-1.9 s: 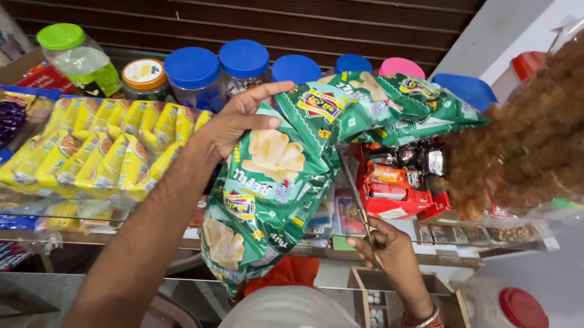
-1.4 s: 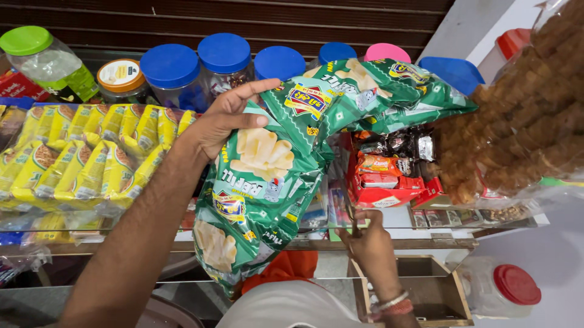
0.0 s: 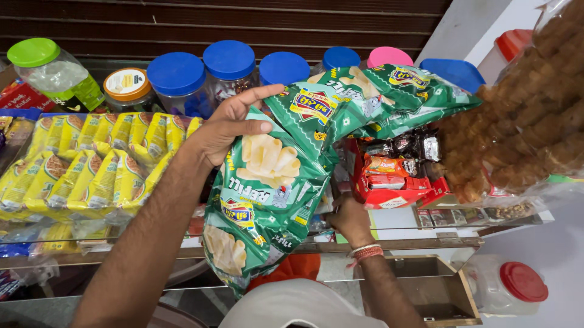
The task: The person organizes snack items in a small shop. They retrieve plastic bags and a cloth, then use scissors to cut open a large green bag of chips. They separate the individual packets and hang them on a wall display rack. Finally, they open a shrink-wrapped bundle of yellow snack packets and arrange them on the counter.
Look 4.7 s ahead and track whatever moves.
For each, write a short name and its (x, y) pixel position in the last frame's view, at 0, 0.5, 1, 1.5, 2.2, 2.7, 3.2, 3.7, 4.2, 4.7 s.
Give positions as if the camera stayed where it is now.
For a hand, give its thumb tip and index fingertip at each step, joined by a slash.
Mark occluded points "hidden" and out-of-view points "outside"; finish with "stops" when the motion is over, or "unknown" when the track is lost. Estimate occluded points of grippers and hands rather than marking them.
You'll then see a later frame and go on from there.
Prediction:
metal scissors: (337, 191) (341, 179) (343, 175) (340, 194) stops
long strip of green chip packets: (262, 202) (261, 202) (260, 199) (260, 205) (264, 208) (274, 199) (276, 201) (280, 188) (129, 114) (116, 116)
left hand: (270, 129)/(283, 90) (269, 128)/(283, 90) (268, 130)/(282, 95) (273, 135)/(276, 104) (271, 150)/(255, 114) (270, 191)/(258, 194) (267, 206)/(230, 186) (265, 227)/(205, 205) (110, 179)/(56, 174) (96, 159)/(87, 153)
right hand: (327, 216)/(338, 206) (332, 197)/(337, 190) (332, 196)/(336, 190) (314, 186)/(327, 176) (294, 202)/(322, 175) (290, 201)/(294, 187) (292, 220)/(299, 201) (300, 235)/(318, 202) (197, 149)/(199, 88) (185, 166)/(165, 137)

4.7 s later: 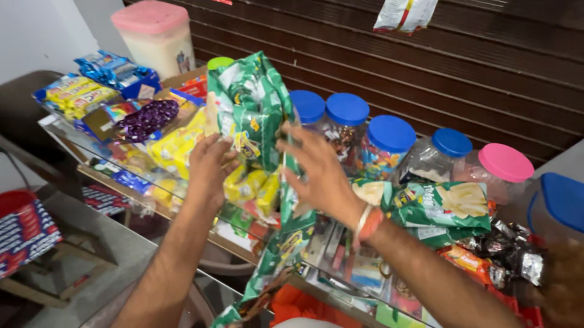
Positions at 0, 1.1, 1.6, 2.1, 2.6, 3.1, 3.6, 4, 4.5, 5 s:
long strip of green chip packets: (253, 118) (185, 99) (237, 106) (242, 115) (261, 109) stops
short strip of green chip packets: (429, 208) (429, 208) (429, 208) (429, 208) (419, 211) (424, 198) (461, 171) (495, 115) (466, 100) outside
left hand: (227, 142)/(222, 136) (124, 107)/(99, 91) (200, 91)/(178, 77) (190, 83)/(184, 67) (359, 207)/(366, 187) (382, 222)/(388, 184) (516, 196)/(546, 106) outside outside outside
right hand: (285, 173)/(283, 146) (220, 90)/(222, 83) (224, 140)/(223, 119) (339, 153)/(354, 132) (432, 224)/(456, 214) (462, 259)/(488, 250) (432, 231)/(491, 199) (456, 198)/(544, 158) (522, 129)/(515, 111) outside

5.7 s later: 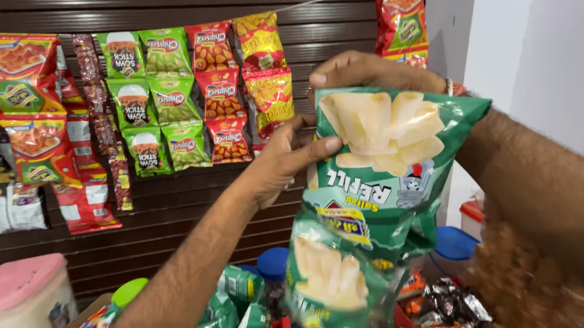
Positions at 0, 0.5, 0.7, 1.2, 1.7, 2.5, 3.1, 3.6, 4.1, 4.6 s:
short strip of green chip packets: (370, 200) (339, 180) (320, 151) (309, 115) (295, 114) (301, 36) (322, 53) (345, 37) (363, 33) (321, 30)
left hand: (330, 141)/(331, 122) (317, 108)/(296, 83) (273, 82)/(255, 59) (240, 80)/(217, 72) (239, 139)/(230, 137) (245, 62)/(232, 47) (242, 87)/(233, 72) (245, 90)/(238, 73) (242, 94)/(234, 79) (248, 100)/(240, 89)
right hand: (322, 83)/(331, 107) (344, 43)/(334, 65) (352, 43)/(343, 58) (317, 89)/(300, 73) (332, 77)/(299, 59) (322, 23)/(329, 12) (327, 15)/(333, 1) outside (352, 6)/(352, 6) (328, 15)/(325, 15)

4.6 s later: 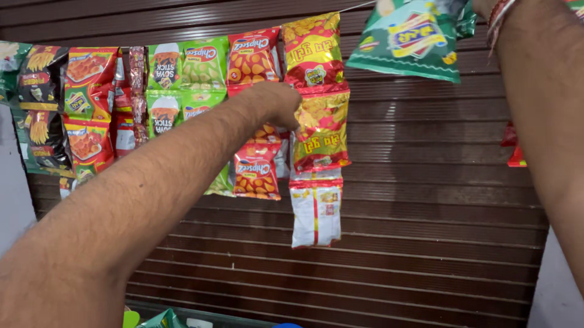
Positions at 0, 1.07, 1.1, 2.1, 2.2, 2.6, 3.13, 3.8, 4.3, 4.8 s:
long strip of green chip packets: (166, 320) (166, 320) (166, 320) (166, 320) (166, 320) (166, 320) (166, 320) (166, 320) (166, 320) outside
short strip of green chip packets: (411, 38) (407, 72) (411, 74) (384, 158) (384, 158) (384, 158) hidden hidden hidden hidden
left hand: (294, 131)/(287, 115) (352, 79)/(330, 40) (353, 85)/(334, 48) (330, 246)/(339, 186) (316, 278)/(321, 210) outside outside outside outside outside
right hand: (425, 16)/(420, 17) outside outside (355, 185)/(383, 131) (328, 210)/(339, 157) outside/(241, 313) outside outside outside outside

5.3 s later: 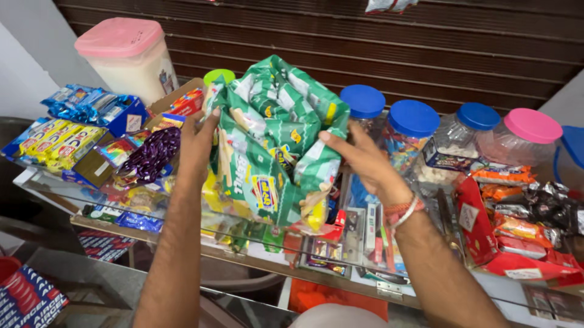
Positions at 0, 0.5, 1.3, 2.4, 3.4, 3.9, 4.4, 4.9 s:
long strip of green chip packets: (274, 141) (294, 127) (429, 197) (422, 211) (413, 215) (427, 224) stops
shrink-wrapped bundle of yellow snack packets: (228, 199) (228, 199) (228, 199) (228, 199) (228, 199) (228, 199) (252, 173) (249, 172)
left hand: (213, 115)/(211, 114) (228, 110)/(240, 99) (399, 200)/(373, 170) (408, 225)/(382, 185) (409, 206)/(374, 175) (229, 161)/(209, 145) (169, 175)/(174, 177) (161, 167)/(178, 168)
right hand: (324, 137)/(328, 119) (342, 146)/(358, 113) (477, 196)/(477, 182) (461, 178)/(471, 184) (433, 183)/(451, 166) (314, 190)/(323, 164) (307, 198)/(328, 167) (317, 191)/(330, 163)

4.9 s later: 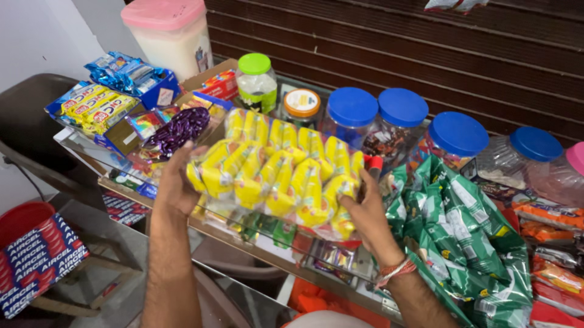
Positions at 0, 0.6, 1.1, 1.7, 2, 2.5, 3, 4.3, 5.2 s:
shrink-wrapped bundle of yellow snack packets: (278, 170) (263, 136) (313, 119) (368, 151) (389, 168) (399, 141) (329, 150) (304, 170) (306, 173)
left hand: (188, 148)/(205, 151) (194, 102)/(216, 97) (288, 83)/(287, 75) (368, 119)/(372, 75) (360, 115)/(344, 75) (302, 149)/(307, 148) (273, 134)/(267, 125) (364, 201)/(379, 176) (368, 204)/(365, 194)
right hand: (340, 196)/(359, 170) (346, 180)/(353, 148) (358, 137)/(351, 121) (374, 139)/(371, 101) (412, 156)/(428, 142) (525, 89)/(536, 90) (424, 151)/(422, 159) (378, 187)/(379, 181) (376, 192)/(378, 185)

